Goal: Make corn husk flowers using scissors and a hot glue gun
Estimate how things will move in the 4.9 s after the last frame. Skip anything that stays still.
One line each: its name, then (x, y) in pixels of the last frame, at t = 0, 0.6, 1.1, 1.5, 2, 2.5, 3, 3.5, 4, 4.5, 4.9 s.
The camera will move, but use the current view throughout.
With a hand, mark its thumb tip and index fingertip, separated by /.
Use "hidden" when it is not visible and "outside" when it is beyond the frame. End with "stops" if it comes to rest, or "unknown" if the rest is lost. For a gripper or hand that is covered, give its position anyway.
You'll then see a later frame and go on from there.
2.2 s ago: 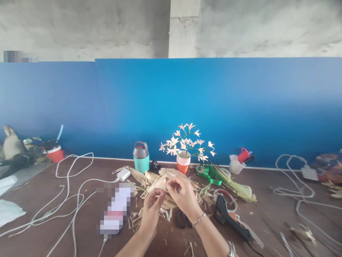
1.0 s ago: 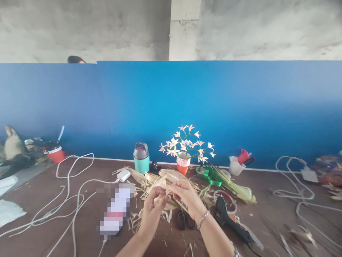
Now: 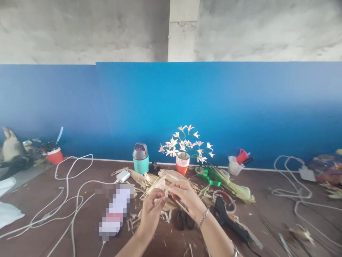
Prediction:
thin stick with corn husk flower: (184, 209) (185, 209) (188, 214) (190, 217) hidden hidden hidden (196, 223) stops
left hand: (167, 196)/(165, 199) (168, 196)/(166, 195) (165, 193)/(164, 196) (168, 195)/(167, 199) (168, 200)/(166, 201) (169, 205)/(168, 205) (168, 205)/(166, 207) (172, 209)/(171, 207) (177, 211)/(177, 215) (176, 205)/(174, 209) (175, 204)/(173, 208)
right hand: (168, 188)/(173, 197) (169, 186)/(173, 196) (169, 187)/(171, 194) (169, 198)/(169, 198) (165, 199)/(170, 199) (164, 206)/(172, 202) (166, 207)/(172, 204) (170, 209)/(178, 206) (180, 212)/(185, 208) (178, 209)/(184, 208) (182, 203)/(177, 205)

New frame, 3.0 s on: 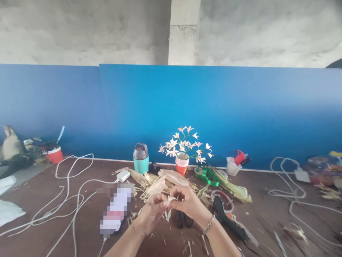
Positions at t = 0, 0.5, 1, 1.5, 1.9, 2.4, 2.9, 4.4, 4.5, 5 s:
left hand: (168, 204)/(166, 205) (172, 207)/(171, 206) (176, 210)/(176, 213) (175, 203)/(173, 208) (175, 202)/(173, 206) (173, 200)/(171, 204) (171, 199)/(169, 203) (173, 203)/(171, 207) (173, 202)/(171, 207) (174, 202)/(173, 203)
right hand: (166, 205)/(172, 202) (170, 208)/(177, 204) (179, 211)/(184, 207) (177, 208)/(183, 207) (182, 202)/(177, 204) (179, 193)/(179, 202) (174, 196)/(175, 203) (177, 200)/(175, 202) stops

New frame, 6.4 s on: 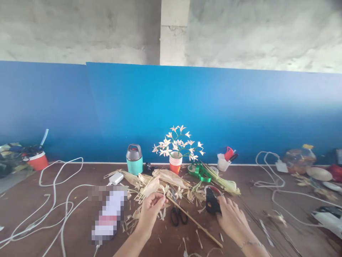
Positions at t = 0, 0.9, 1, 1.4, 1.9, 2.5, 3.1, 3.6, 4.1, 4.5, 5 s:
black hot glue gun: (215, 207) (179, 208) (178, 208) (178, 208) (178, 209) (179, 209) (187, 198) (202, 207) (212, 210) stops
thin stick with corn husk flower: (191, 218) (167, 193) (167, 192) (168, 192) (168, 192) (167, 192) (174, 201) (192, 219) (192, 219) (200, 226) (168, 199)
small corn husk petal: hidden hidden hidden hidden hidden hidden hidden (157, 192) (151, 189) stops
left hand: (167, 197)/(166, 200) (164, 196)/(165, 200) (164, 196)/(164, 201) (165, 197)/(165, 203) (165, 197)/(164, 202) (165, 196)/(165, 202) (166, 200)/(169, 203) (160, 193)/(161, 196) (152, 190)/(152, 190) (152, 190)/(153, 191) (155, 191)/(155, 193)
right hand: (224, 213)/(217, 202) (177, 209)/(177, 215) (176, 209)/(177, 216) (178, 211)/(178, 215) (179, 211)/(179, 216) (179, 211)/(179, 217) (180, 203)/(180, 206) (207, 215)/(203, 210) (224, 220)/(219, 209) (168, 211)/(163, 211) (168, 204)/(166, 204)

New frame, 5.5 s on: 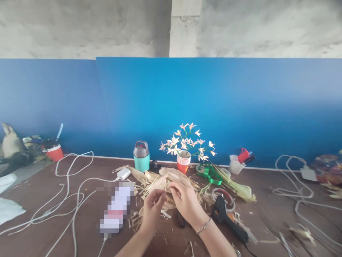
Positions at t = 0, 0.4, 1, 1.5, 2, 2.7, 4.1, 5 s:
thin stick with corn husk flower: (169, 193) (169, 194) (169, 193) (169, 193) (169, 193) (169, 190) (184, 210) (192, 220)
right hand: (174, 189)/(168, 191) (173, 190)/(170, 194) (173, 190)/(170, 194) (173, 190)/(170, 195) (173, 190)/(170, 194) (174, 188)/(170, 181) (171, 192)/(174, 200) (172, 194)/(176, 201)

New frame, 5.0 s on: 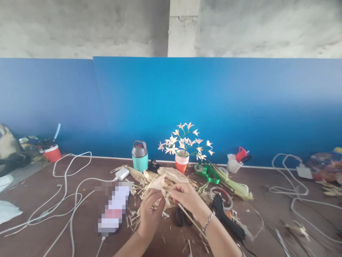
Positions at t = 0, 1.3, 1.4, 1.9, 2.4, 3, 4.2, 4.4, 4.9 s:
left hand: (163, 197)/(167, 199) (170, 198)/(171, 203) (170, 198)/(172, 203) (172, 199)/(172, 205) (170, 199)/(170, 206) (172, 200)/(174, 202) (172, 200)/(172, 205) stops
right hand: (169, 193)/(173, 200) (172, 197)/(173, 202) (173, 197)/(174, 202) (174, 197)/(173, 199) (174, 198)/(173, 200) (176, 196)/(175, 201) (174, 197)/(176, 205) stops

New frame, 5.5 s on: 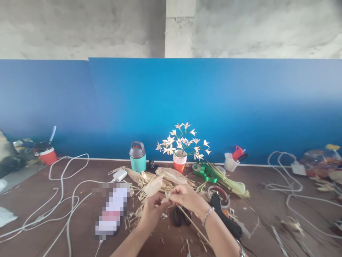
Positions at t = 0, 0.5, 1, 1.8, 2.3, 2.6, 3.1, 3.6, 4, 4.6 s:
left hand: (171, 201)/(170, 205) (169, 201)/(168, 203) (164, 198)/(164, 200) (160, 196)/(163, 200) (161, 198)/(165, 202) (161, 198)/(164, 203) (161, 198)/(164, 202) (163, 197)/(166, 196) (164, 197)/(166, 199) (165, 194)/(165, 196)
right hand: (172, 199)/(171, 203) (171, 196)/(173, 201) (169, 196)/(171, 200) (167, 199)/(171, 204) (168, 195)/(169, 201) (167, 198)/(168, 203) (167, 198)/(167, 202) (171, 194)/(170, 198) (183, 189)/(180, 192) (229, 222)/(222, 207)

